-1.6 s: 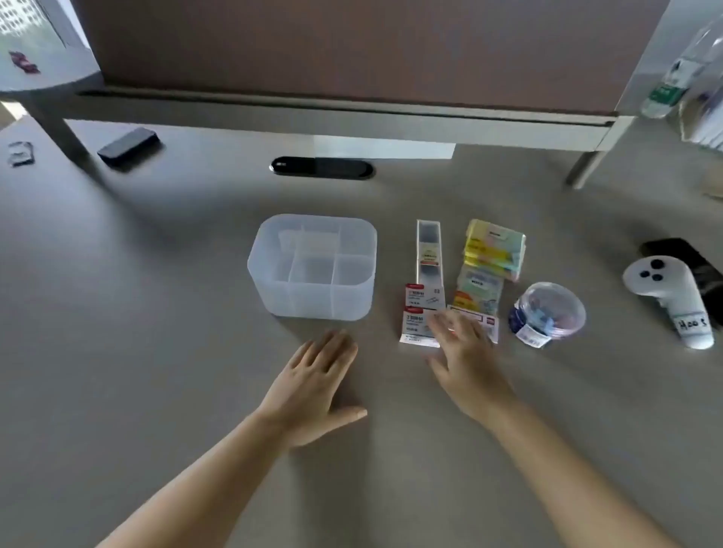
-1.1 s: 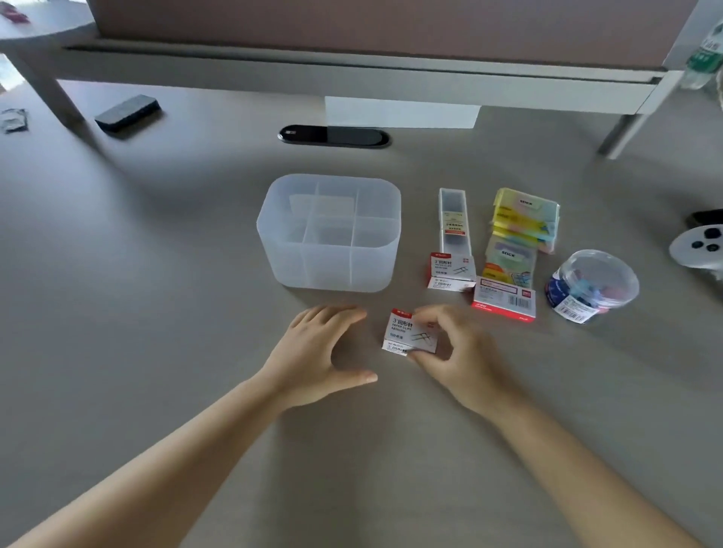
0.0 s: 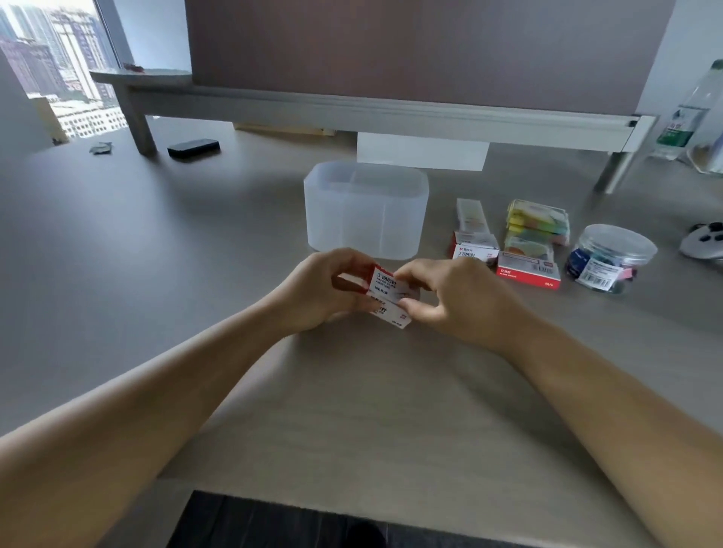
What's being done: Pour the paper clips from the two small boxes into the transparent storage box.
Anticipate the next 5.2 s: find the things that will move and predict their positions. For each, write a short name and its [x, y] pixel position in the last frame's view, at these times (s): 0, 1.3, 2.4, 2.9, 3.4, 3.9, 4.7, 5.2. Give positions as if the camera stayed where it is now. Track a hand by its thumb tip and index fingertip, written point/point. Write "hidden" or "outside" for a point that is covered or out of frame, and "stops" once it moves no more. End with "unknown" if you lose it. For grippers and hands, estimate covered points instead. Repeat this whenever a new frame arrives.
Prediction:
small red and white paper clip box: [392, 297] [395, 281] [317, 168] [323, 159] [330, 165] [334, 159] stops
small bunch of metal paper clips: hidden hidden hidden hidden hidden [317, 191] [268, 242] [268, 242]
left hand: [377, 306]/[383, 273] [377, 294]/[385, 255] [307, 164]/[309, 132] [303, 141]/[318, 122] [305, 152]/[323, 128] [314, 142]/[334, 123] stops
right hand: [395, 293]/[386, 267] [412, 230]/[408, 250] [326, 140]/[332, 142] [349, 149]/[341, 142] [353, 162]/[350, 153] [341, 170]/[347, 158] stops

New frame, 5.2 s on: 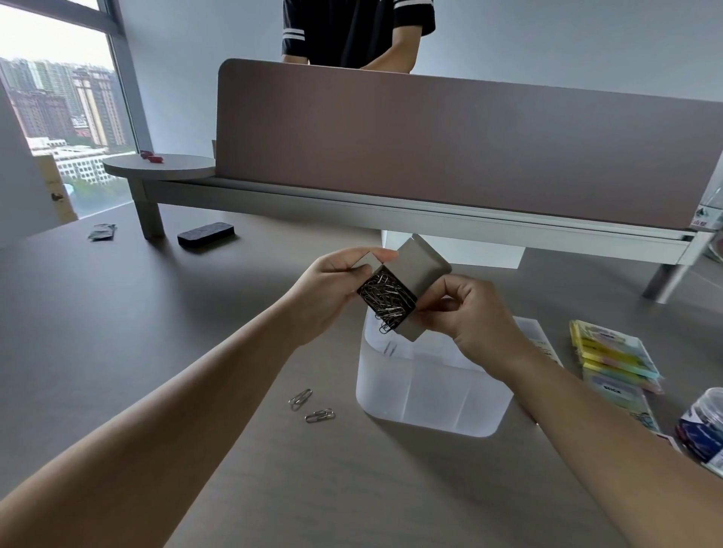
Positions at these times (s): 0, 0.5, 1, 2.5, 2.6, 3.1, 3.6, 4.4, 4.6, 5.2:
left hand: [372, 269]/[397, 255] [366, 277]/[393, 256] [362, 286]/[389, 268] [369, 294]/[394, 273] [370, 298]/[394, 275] [360, 301]/[394, 273] [356, 305]/[390, 277] [356, 306]/[387, 287] [354, 309]/[385, 288] [350, 307]/[375, 290]
right hand: [404, 314]/[414, 309] [400, 310]/[413, 297] [398, 314]/[411, 301] [417, 319]/[409, 307] [417, 316]/[408, 302] [407, 318]/[404, 305] [411, 318]/[401, 304] [418, 318]/[400, 305] stops

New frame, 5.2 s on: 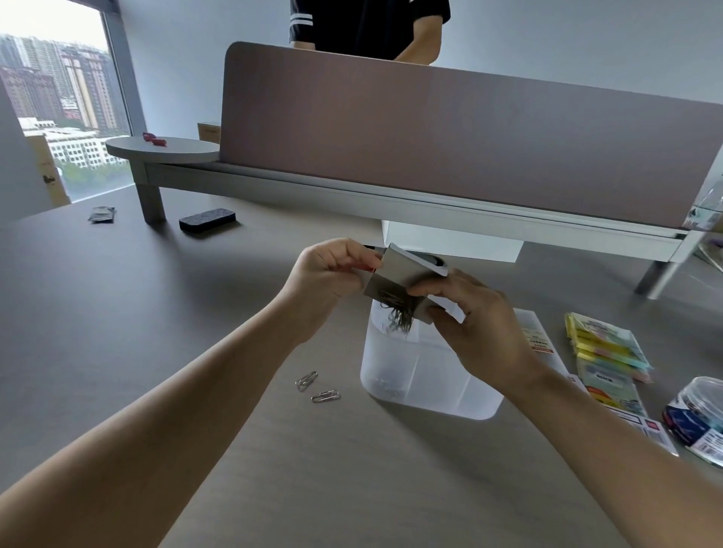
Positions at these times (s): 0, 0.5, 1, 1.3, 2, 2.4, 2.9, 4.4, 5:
small red and white paper clip box: [401, 284] [400, 271] [243, 353] [214, 364] [218, 354] stops
small red and white paper clip box: hidden hidden [559, 391] [559, 391] [559, 391] [559, 391] [559, 391] [515, 454] [508, 452]
small bunch of metal paper clips: [316, 389] [316, 389] [316, 389] [316, 389] [321, 391] [397, 307] hidden hidden hidden
left hand: [358, 292]/[385, 275] [366, 277]/[393, 246] [215, 360]/[225, 330] [195, 367]/[190, 337] [228, 434]/[174, 346] [254, 479]/[216, 401] [336, 486]/[309, 405] [513, 473]/[532, 441] [509, 471]/[531, 444]
right hand: [426, 306]/[404, 288] [429, 281]/[405, 250] [329, 370]/[309, 345] [324, 386]/[292, 354] [326, 384]/[321, 377] [399, 296]/[394, 301] [405, 316]/[390, 298] [541, 486]/[533, 446] [540, 468]/[512, 436]

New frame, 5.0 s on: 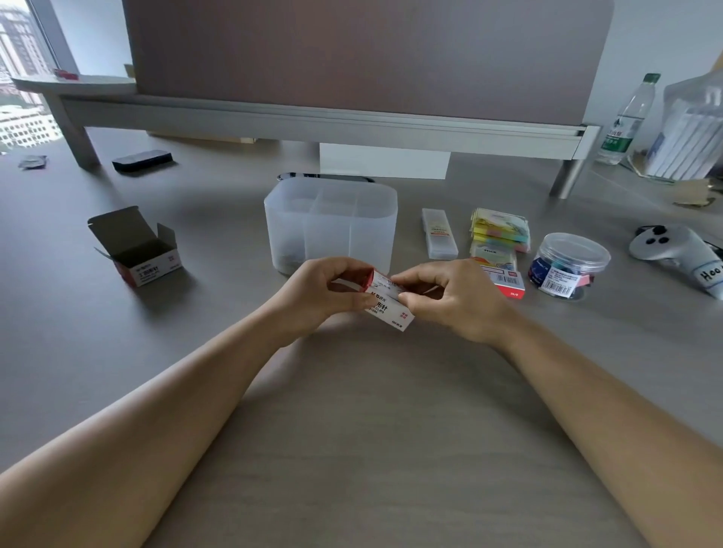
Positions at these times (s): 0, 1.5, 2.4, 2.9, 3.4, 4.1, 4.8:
small red and white paper clip box: [389, 299] [347, 281] [283, 222] [299, 183] [298, 187] [311, 186] [310, 190]
left hand: [375, 301]/[385, 273] [326, 292]/[329, 242] [261, 197]/[269, 182] [264, 158]/[288, 142] [266, 165]/[284, 143] [282, 166]/[306, 143] [276, 172]/[292, 133]
right hand: [394, 291]/[379, 276] [367, 245]/[351, 273] [316, 198]/[286, 181] [324, 169]/[302, 146] [319, 179]/[295, 151] [309, 184]/[306, 153] [309, 190]/[296, 157]

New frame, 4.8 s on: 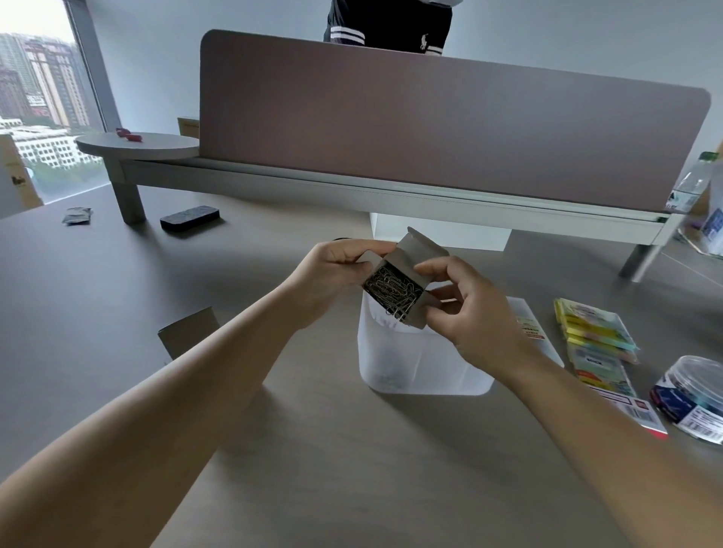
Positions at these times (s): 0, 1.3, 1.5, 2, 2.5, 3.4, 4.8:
left hand: [366, 269]/[388, 228] [372, 269]/[393, 229] [370, 269]/[387, 228] [373, 266]/[385, 225] [373, 274]/[396, 251] [369, 271]/[394, 260] [374, 273]/[401, 265]

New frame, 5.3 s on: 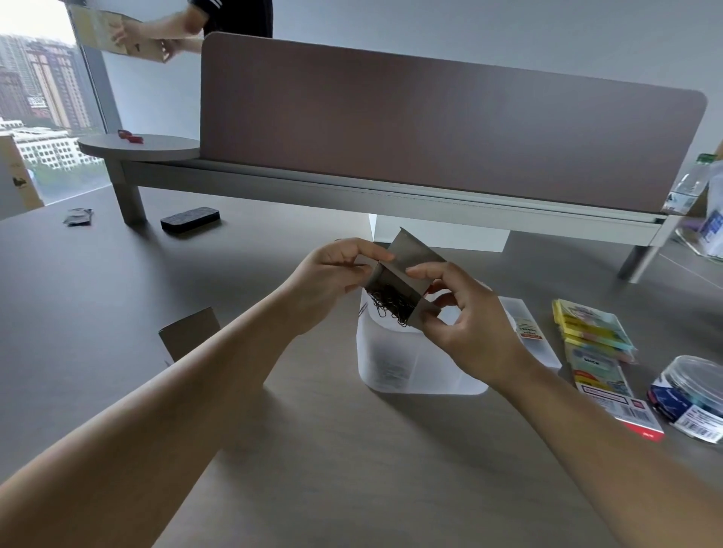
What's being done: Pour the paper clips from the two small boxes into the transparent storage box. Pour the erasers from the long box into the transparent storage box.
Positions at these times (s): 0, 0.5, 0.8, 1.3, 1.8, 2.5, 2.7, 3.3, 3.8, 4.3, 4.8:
small red and white paper clip box: [400, 285] [399, 288] [397, 284] [397, 279] [390, 271] [272, 394] [252, 392] [277, 381] [278, 373] [280, 383] [280, 383]
long flat red and white box: [624, 412] [624, 412] [624, 412] [624, 412] [624, 412] [624, 412] [624, 412] [624, 412] [624, 412] [624, 412] [575, 434]
small bunch of metal paper clips: hidden [332, 380] [332, 380] [332, 380] [332, 380] [332, 380] [332, 380] [357, 396] hidden hidden hidden
left hand: [369, 275]/[400, 264] [367, 282]/[395, 272] [363, 280]/[390, 271] [361, 277]/[384, 270] [363, 262]/[386, 244] [263, 401]/[254, 363] [247, 394]/[230, 356] [262, 381]/[253, 353] [286, 391]/[265, 335] [393, 516]/[359, 405] [497, 492]/[463, 410]
right hand: [410, 310]/[397, 274] [421, 308]/[398, 275] [419, 308]/[396, 277] [424, 300]/[403, 270] [415, 287]/[396, 247] [336, 413]/[325, 378] [322, 406]/[318, 359] [366, 391]/[347, 382] [413, 310]/[388, 300] [562, 423]/[548, 370] [585, 453]/[572, 416]

